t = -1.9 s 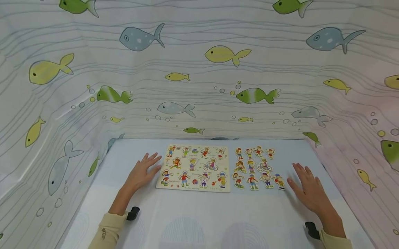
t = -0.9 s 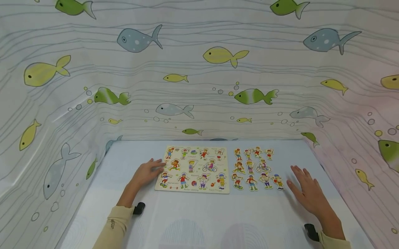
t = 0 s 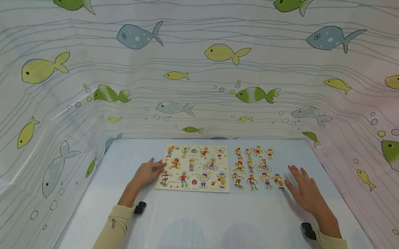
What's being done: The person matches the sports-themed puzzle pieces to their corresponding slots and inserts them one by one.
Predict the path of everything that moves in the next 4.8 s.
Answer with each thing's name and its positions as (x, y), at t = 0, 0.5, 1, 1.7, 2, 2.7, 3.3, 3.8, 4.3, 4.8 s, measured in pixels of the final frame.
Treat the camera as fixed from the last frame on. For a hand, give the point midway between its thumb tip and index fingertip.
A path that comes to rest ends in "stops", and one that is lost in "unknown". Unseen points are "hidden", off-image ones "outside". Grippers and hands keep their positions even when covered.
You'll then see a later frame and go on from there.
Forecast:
right hand: (284, 175) (282, 172) (274, 166) (256, 158) (247, 156) (238, 156) (235, 155) stops

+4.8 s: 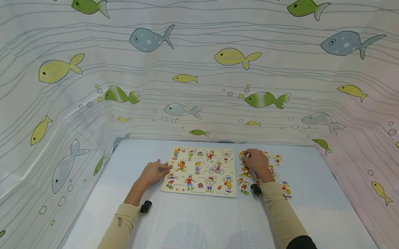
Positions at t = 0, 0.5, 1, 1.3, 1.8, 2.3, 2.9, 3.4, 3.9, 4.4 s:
puzzle piece of child with basketball: (243, 156) (239, 155) (234, 155) (229, 155) (221, 155) (213, 154) (201, 153) (195, 153) (188, 153) (180, 154)
right hand: (240, 157) (236, 157) (230, 155) (225, 155) (217, 156) (209, 156) (196, 154) (190, 154) (183, 155) (177, 155)

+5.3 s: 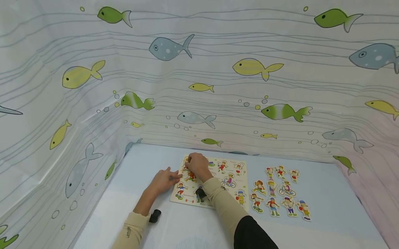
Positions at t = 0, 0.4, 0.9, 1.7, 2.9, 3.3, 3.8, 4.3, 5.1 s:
right hand: (184, 163) (183, 164) (183, 164) (190, 159) (211, 165) (219, 165) (228, 168) (236, 169) (252, 173)

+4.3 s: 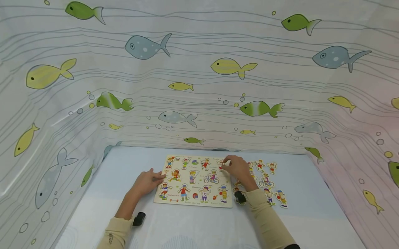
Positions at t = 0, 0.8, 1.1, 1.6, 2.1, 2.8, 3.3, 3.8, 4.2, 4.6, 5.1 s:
puzzle piece of child in green: (251, 167) (251, 167) (251, 167) (251, 167) (251, 167) (250, 167) (249, 167) (247, 166) (243, 166) (237, 166) (228, 165)
right hand: (219, 166) (233, 168) (238, 170) (246, 171) (248, 168) (248, 169) (248, 167) (245, 167) (240, 166) (234, 167) (224, 165)

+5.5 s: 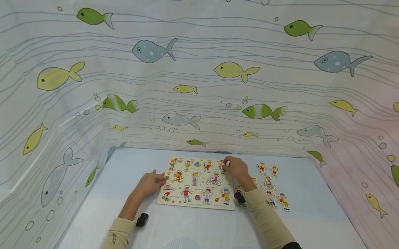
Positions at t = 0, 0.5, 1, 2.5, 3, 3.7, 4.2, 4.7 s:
puzzle piece of child in green: (223, 166) (215, 165) (208, 165) (188, 165) stops
right hand: (220, 166) (210, 166) (203, 166) (186, 165) (185, 166) (184, 166) (189, 166) (193, 167)

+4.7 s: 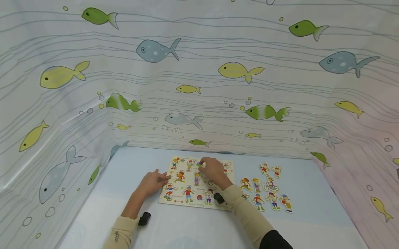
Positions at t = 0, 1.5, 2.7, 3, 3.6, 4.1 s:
right hand: (195, 167) (217, 170) (236, 170) (242, 168) (252, 167) (258, 166)

